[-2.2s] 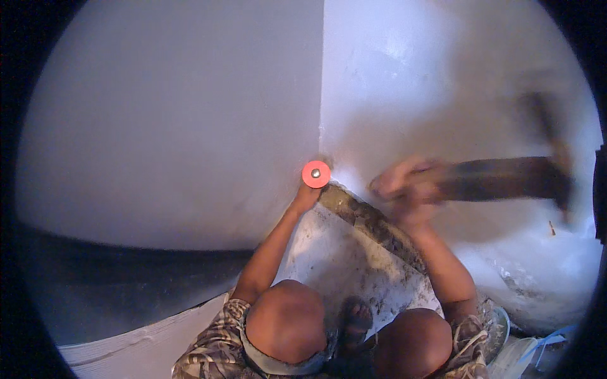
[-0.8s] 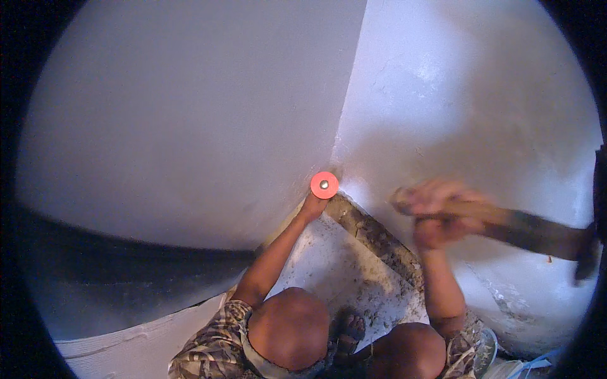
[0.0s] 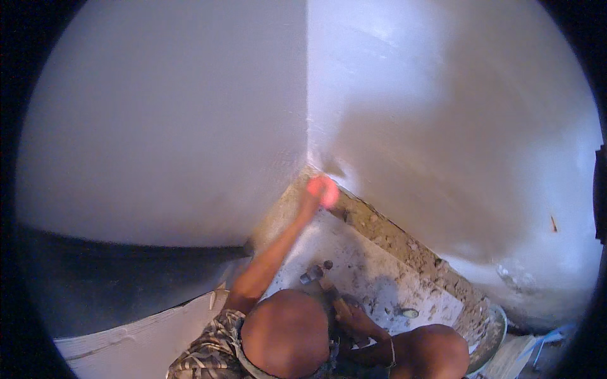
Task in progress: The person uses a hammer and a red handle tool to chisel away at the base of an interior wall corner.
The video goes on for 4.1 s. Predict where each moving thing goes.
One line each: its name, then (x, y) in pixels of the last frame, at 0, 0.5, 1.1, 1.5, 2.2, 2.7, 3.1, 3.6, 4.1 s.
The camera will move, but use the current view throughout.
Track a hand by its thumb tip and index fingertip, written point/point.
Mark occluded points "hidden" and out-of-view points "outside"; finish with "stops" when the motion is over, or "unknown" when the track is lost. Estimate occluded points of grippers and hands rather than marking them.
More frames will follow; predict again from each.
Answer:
chisel with red hand guard: (322, 190) (333, 197) (352, 209) (357, 210) (383, 242) (368, 227) (349, 194) (344, 188) (340, 185)
left hand: (324, 188)/(327, 187) (348, 201)/(347, 205) (368, 218)/(366, 215) (362, 202)/(363, 202) (393, 245)/(393, 244) (371, 213)/(378, 221) (370, 202)/(362, 192) (360, 196)/(355, 185) (360, 195)/(355, 183)
right hand: (336, 319)/(336, 309) (339, 318)/(340, 316) (342, 316)/(342, 317) stops

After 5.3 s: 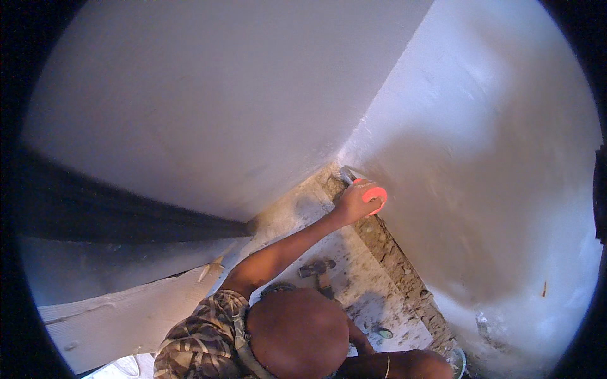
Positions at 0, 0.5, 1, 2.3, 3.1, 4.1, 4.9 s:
chisel with red hand guard: (364, 189) (356, 173) (337, 153) (343, 157) (343, 162) (339, 157) (337, 158)
claw hammer with wooden handle: (325, 289) (324, 287) (334, 282) (413, 183) (381, 192) (455, 193) (564, 230)
left hand: (378, 200)/(377, 189) (370, 187)/(361, 166) (339, 164)/(340, 162) (339, 167)/(339, 165) (346, 166)/(344, 162) (337, 168)/(335, 164) (334, 169)/(333, 163)
right hand: (329, 315)/(326, 319) (329, 316)/(323, 315) (335, 304)/(336, 296) (403, 203)/(406, 198) (382, 215)/(390, 211) (434, 228)/(424, 211) (525, 236)/(504, 207)

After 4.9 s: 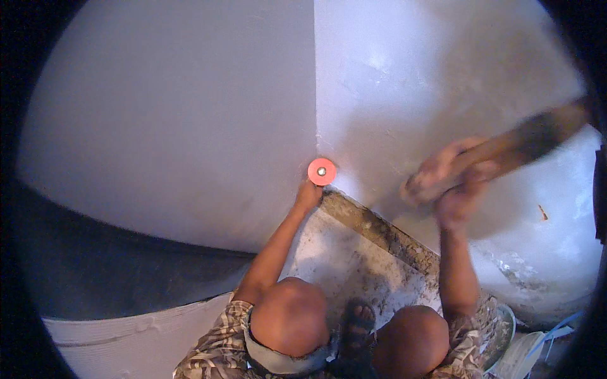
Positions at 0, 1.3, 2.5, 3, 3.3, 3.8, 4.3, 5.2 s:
chisel with red hand guard: (321, 173) (323, 173) (323, 177) (322, 177) (319, 179) (323, 181) (324, 178) (343, 185)
claw hammer with wooden handle: (517, 144) (397, 170) (355, 198) (370, 271) (359, 293) (351, 290) (354, 294) (350, 287)
left hand: (322, 183)/(319, 179) (323, 183)/(322, 178) (325, 185)/(323, 176) (329, 182)/(331, 184) (325, 184)/(327, 185) (329, 185)/(331, 182) (331, 182)/(333, 181) (348, 189)/(341, 177)
right hand: (473, 170)/(447, 155) (392, 204)/(386, 206) (361, 220)/(367, 213) (366, 292)/(368, 293) (359, 314)/(359, 309) (354, 313)/(353, 304) (354, 314)/(354, 308) (355, 309)/(358, 310)

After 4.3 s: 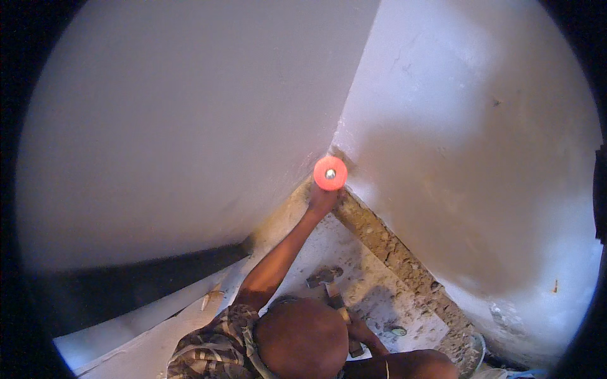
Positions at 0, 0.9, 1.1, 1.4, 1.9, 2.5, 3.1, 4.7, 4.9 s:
chisel with red hand guard: (330, 175) (349, 188) (352, 201) (362, 208) (358, 207) (364, 212) (321, 178) (297, 171) (302, 168)
claw hammer with wooden handle: (337, 302) (335, 296) (336, 298) (337, 298) (338, 298) (337, 292) (333, 301) (345, 201) (375, 205)
left hand: (337, 182)/(339, 181) (354, 194)/(349, 179) (357, 210)/(355, 192) (363, 215)/(361, 198) (358, 214)/(355, 197) (370, 221)/(367, 205) (322, 189)/(323, 177) (301, 182)/(300, 171) (302, 181)/(302, 171)
right hand: (334, 324)/(334, 316) (336, 320)/(338, 321) (337, 322)/(339, 321) (337, 322)/(339, 323) (338, 321)/(338, 321) (341, 321)/(340, 321) (341, 320)/(335, 320) (356, 229)/(362, 209) (380, 236)/(380, 221)

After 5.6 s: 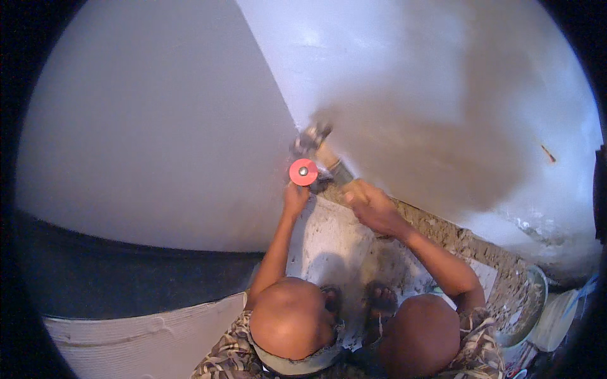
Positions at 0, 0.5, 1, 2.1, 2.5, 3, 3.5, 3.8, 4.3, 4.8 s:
chisel with red hand guard: (303, 173) (310, 177) (307, 177) (308, 181) (312, 180) (321, 180) (333, 175) (381, 220) (332, 182) (336, 172)
claw hammer with wooden handle: (340, 173) (343, 182) (498, 69) (362, 182) (432, 168) (389, 246) (392, 251) (393, 252) (400, 238) (376, 194)
left hand: (308, 182)/(305, 174) (312, 183)/(311, 175) (309, 187)/(308, 179) (310, 190)/(308, 179) (313, 190)/(310, 181) (324, 187)/(321, 182) (347, 188)/(339, 178) (391, 225)/(385, 210) (341, 185)/(335, 174) (340, 183)/(335, 170)
right hand: (352, 195)/(352, 185) (353, 193)/(355, 186) (382, 128)/(371, 114) (368, 201)/(370, 198) (400, 182)/(388, 164) (388, 264)/(390, 265) (395, 270)/(396, 276) (396, 269)/(396, 273) (405, 256)/(403, 261) (381, 215)/(384, 213)

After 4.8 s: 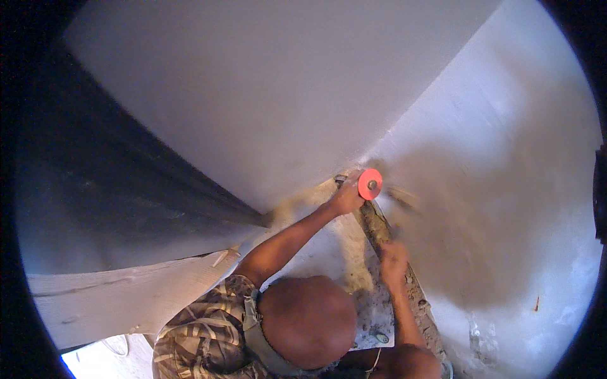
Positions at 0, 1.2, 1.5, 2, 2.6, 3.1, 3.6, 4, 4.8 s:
chisel with red hand guard: (364, 184) (348, 182) (348, 177) (379, 231) (360, 176) (361, 177) (360, 184) (358, 179) (361, 178)
claw hammer with wooden handle: (396, 232) (504, 297) (370, 243) (380, 276) (516, 317) (429, 249) (386, 235) (531, 318) (493, 305)
left hand: (361, 195)/(364, 181) (355, 190)/(356, 175) (352, 193)/(354, 181) (378, 235)/(382, 220) (364, 184)/(368, 172) (364, 187)/(364, 170) (363, 188)/(366, 170) stops
right hand: (391, 252)/(390, 250) (454, 278)/(444, 257) (364, 260)/(363, 262) (370, 289)/(365, 291) (489, 316)/(490, 282) (410, 262)/(399, 263) (379, 246)/(377, 246) (509, 295)/(510, 267) (428, 249)/(424, 243)

